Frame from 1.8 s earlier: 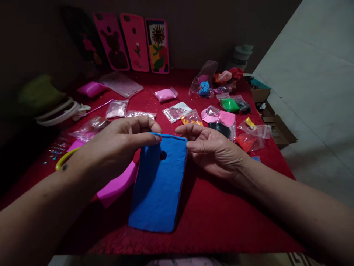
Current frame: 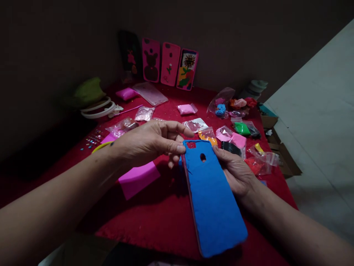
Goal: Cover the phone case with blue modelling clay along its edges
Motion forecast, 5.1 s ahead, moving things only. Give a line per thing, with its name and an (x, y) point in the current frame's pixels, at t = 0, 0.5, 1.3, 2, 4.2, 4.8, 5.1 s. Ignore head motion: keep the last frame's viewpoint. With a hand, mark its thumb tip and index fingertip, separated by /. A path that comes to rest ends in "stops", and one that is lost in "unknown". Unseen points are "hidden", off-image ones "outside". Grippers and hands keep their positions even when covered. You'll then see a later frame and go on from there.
blue clay-covered phone case: (213, 196) (210, 194) (207, 191) (208, 190) (205, 184) (204, 184) (201, 179)
left hand: (187, 151)/(193, 139) (185, 150)/(193, 137) (186, 157)/(192, 144) (190, 143)/(197, 132) (189, 137)/(188, 135) (189, 138)/(192, 132) (189, 135)/(191, 130)
right hand: (205, 147)/(194, 147) (206, 146)/(195, 145) (215, 149)/(205, 147) (213, 142)/(207, 143) unknown

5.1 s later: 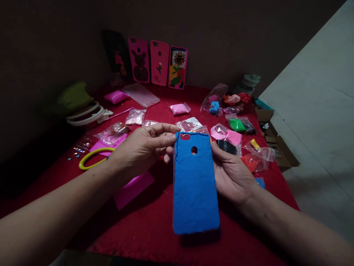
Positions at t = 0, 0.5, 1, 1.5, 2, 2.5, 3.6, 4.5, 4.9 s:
blue clay-covered phone case: (195, 183) (198, 181) (199, 179) (194, 185) (184, 202) stops
small zip bag of blue clay: (259, 183) (259, 183) (259, 183) (259, 183) (253, 185) (249, 186) (229, 204) (232, 208) (228, 211)
left hand: (180, 138)/(181, 132) (181, 145)/(183, 134) (182, 151)/(185, 139) (175, 149)/(180, 140) (171, 141)/(171, 135) (176, 139)/(175, 140) (222, 203)/(220, 195) (219, 206)/(223, 205) (214, 205)/(222, 200)
right hand: (205, 141)/(191, 141) (205, 142)/(189, 142) (207, 140)/(187, 142) (201, 148)/(188, 147) (229, 178)/(219, 168) (242, 191)/(244, 163) (225, 207)/(256, 184) (240, 209)/(234, 183) (238, 214)/(224, 184)

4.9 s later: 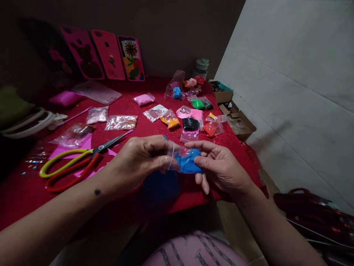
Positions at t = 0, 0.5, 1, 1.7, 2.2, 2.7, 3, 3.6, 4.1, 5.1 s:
small zip bag of blue clay: (185, 160) (185, 162) (187, 152) (182, 151) (181, 152) (193, 161) (193, 163) (187, 166) (187, 162) (185, 160)
left hand: (176, 161)/(183, 156) (181, 169)/(185, 164) (178, 153)/(183, 153) (172, 160)/(175, 171) (172, 164)/(175, 177) (182, 176)/(191, 169) (182, 175)/(191, 166) (183, 178)/(185, 186) (181, 174)/(192, 176) (181, 172)/(183, 177)
right hand: (192, 159)/(185, 146) (189, 159)/(182, 149) (185, 155)/(190, 157) (182, 158)/(183, 174) (182, 166)/(183, 182) (196, 155)/(195, 147) (194, 155)/(190, 148) (190, 155)/(191, 152) (190, 151)/(187, 142) (180, 161)/(185, 143)

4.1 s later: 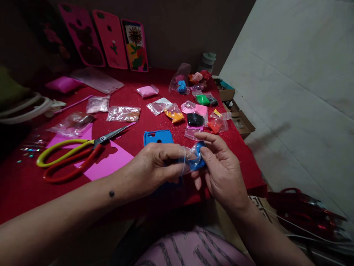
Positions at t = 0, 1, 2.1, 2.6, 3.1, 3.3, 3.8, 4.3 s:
small zip bag of blue clay: (194, 157) (193, 155) (191, 157) (192, 154) (197, 148) (210, 146) (220, 146) hidden
small piece of blue clay: hidden hidden (170, 154) (170, 152) (161, 132) (159, 125) (160, 133) (170, 140)
left hand: (189, 169)/(200, 171) (189, 167)/(191, 172) (188, 166)/(189, 174) (187, 163)/(191, 162) (174, 140)/(170, 153) (171, 132)/(173, 134) (172, 139)/(176, 136) (170, 144)/(183, 135)
right hand: (199, 146)/(195, 137) (189, 155)/(193, 137) (188, 164)/(189, 144) (192, 160)/(192, 141) (198, 156)/(201, 139) (213, 151)/(214, 139) (221, 141)/(223, 139) (212, 150)/(206, 143)

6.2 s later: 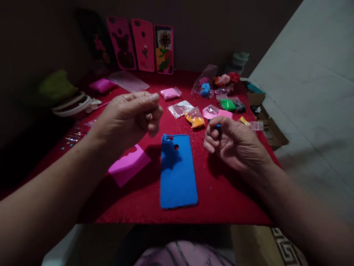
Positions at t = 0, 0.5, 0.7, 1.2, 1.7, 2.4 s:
blue clay-covered phone case: (178, 171) (178, 171) (178, 171) (178, 171) (180, 171) (182, 178)
left hand: (158, 100)/(154, 111) (151, 95)/(149, 106) (158, 100)/(155, 116) (159, 130)/(159, 138) (162, 129)/(164, 132) (170, 136)/(171, 138)
right hand: (217, 118)/(215, 127) (214, 120)/(210, 124) (213, 122)/(208, 125) (196, 145)/(192, 143) (191, 134)/(198, 139) (190, 133)/(198, 141)

